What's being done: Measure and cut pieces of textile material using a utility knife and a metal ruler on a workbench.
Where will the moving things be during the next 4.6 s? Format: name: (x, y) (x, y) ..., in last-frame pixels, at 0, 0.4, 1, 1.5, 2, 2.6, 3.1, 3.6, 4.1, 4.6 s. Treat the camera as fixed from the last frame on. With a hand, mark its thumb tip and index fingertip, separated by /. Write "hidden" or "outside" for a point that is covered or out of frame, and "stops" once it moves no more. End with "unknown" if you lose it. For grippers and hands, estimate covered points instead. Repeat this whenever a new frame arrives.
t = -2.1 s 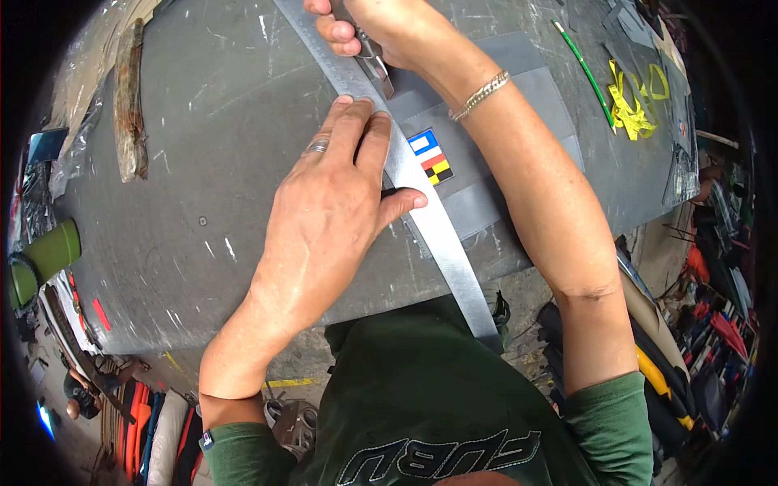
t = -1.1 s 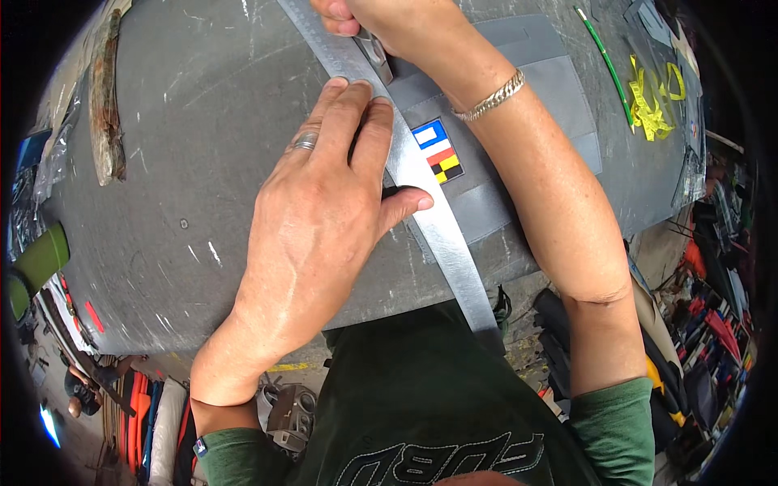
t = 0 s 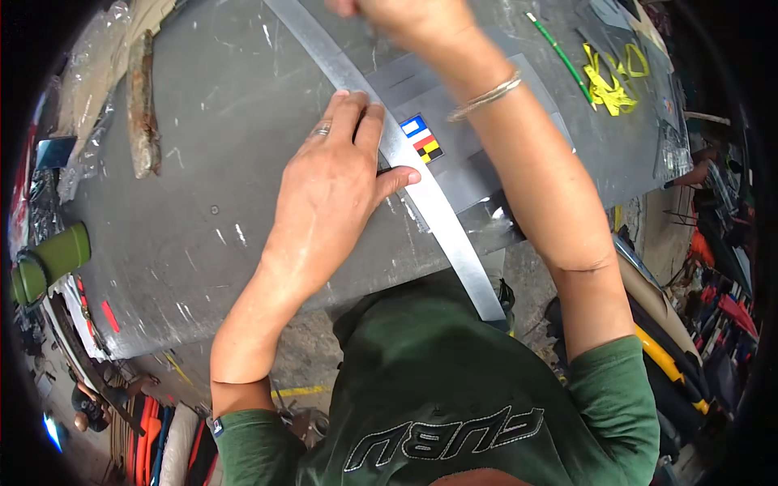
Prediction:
long metal ruler: (395, 143) (417, 173) (544, 89) (607, 131) (607, 131) (607, 131) (607, 131) (607, 131) (591, 136) (592, 163)
red and black utility knife: (502, 181) (538, 233) (603, 212) (628, 146) (628, 146) (628, 146) (628, 146) (607, 129) (621, 180) (635, 209)
gray fabric panel with flag patch: (462, 143) (462, 143) (462, 143) (448, 150) (466, 155) (453, 153) (461, 160) (416, 157) (436, 171) (397, 160)
narrow dark gray fabric strip: hidden hidden (423, 88) (423, 88) (403, 130) (446, 79) (631, 59) hidden hidden hidden
thin white offcut sliver: hidden hidden (396, 45) (375, 58) (356, 97) (348, 123) (375, 112) (299, 154) hidden hidden
left hand: (421, 178)/(390, 108) (415, 165)/(385, 106) (390, 132)/(353, 55) (357, 116)/(340, 97) (395, 143)/(362, 75) (382, 140)/(361, 78) (385, 124)/(369, 75) (316, 123)/(309, 103) (383, 221)/(372, 176) (407, 244)/(396, 203)

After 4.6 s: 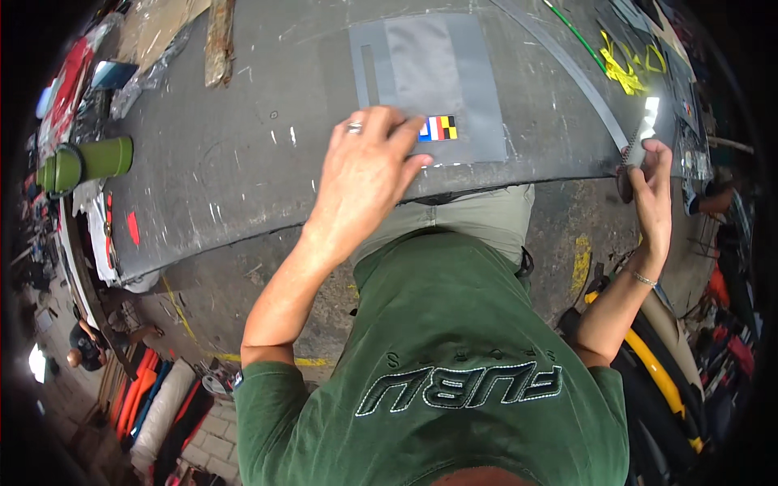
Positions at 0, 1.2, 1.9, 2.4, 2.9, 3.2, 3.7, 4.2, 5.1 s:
long metal ruler: (562, 57) (489, 73) (527, 87) (563, 100) (499, 102) (501, 110) (492, 112) (491, 117) (489, 124)
red and black utility knife: (636, 152) (611, 194) (602, 195) (606, 221) (547, 219) (549, 207) (549, 203) (553, 186) (556, 193)
gray fabric panel with flag patch: (428, 91) (421, 92) (424, 98) (428, 104) (443, 97) stops
left hand: (431, 161)/(425, 124) (510, 157)/(504, 119) (549, 265)/(561, 229) (431, 114)/(413, 58) (448, 113)/(418, 58) (473, 90)/(452, 33) (470, 93)/(448, 28) (472, 95)/(457, 29) unknown
right hand: (635, 162)/(646, 139) (609, 186)/(619, 189) (600, 188)/(601, 187) (583, 208)/(582, 206) (525, 225)/(525, 229) (526, 212)/(517, 213) (522, 209)/(515, 198) (524, 193)/(513, 196) (525, 198)/(517, 200)

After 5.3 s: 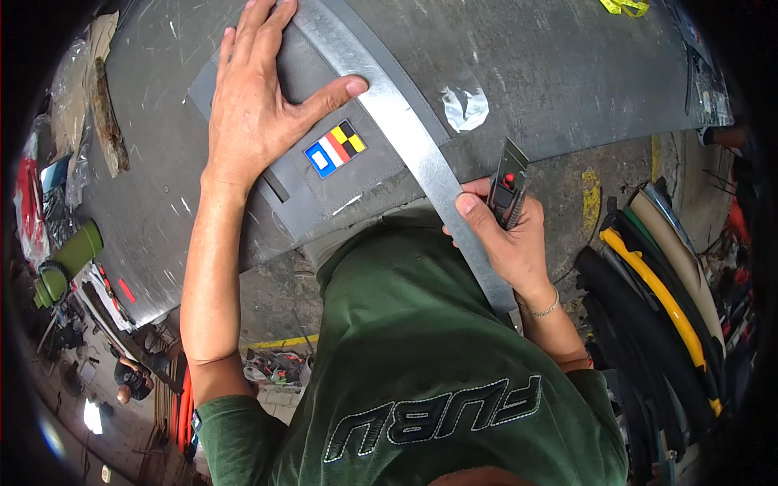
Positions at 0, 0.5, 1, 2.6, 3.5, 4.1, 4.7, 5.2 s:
long metal ruler: (389, 109) (389, 110) (373, 86) (377, 87) (392, 115) (392, 102) stops
red and black utility knife: (508, 186) (508, 186) (505, 183) (506, 185) (487, 145) (488, 137) stops
right hand: (463, 197)/(458, 196) (464, 194)/(459, 197) (465, 192)/(462, 190) (465, 193)/(463, 191) (454, 170)/(445, 164) stops

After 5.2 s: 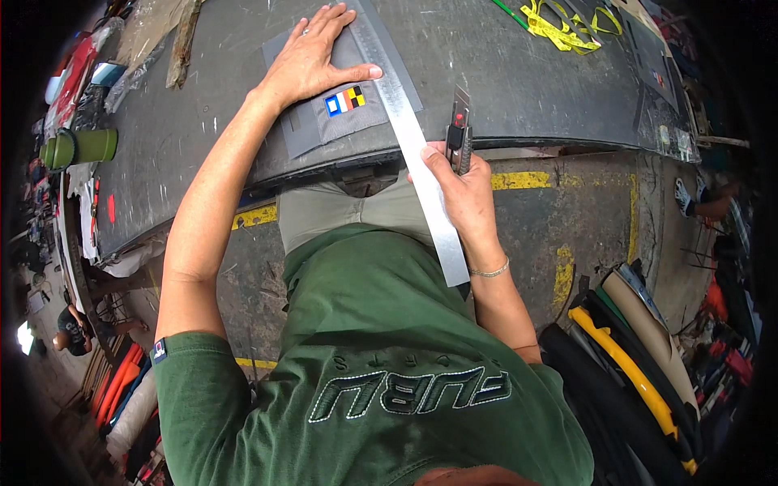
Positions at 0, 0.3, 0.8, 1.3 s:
right hand: (428, 147)/(422, 150) (428, 149)/(422, 151) (427, 149)/(423, 153) (444, 147)/(434, 153)

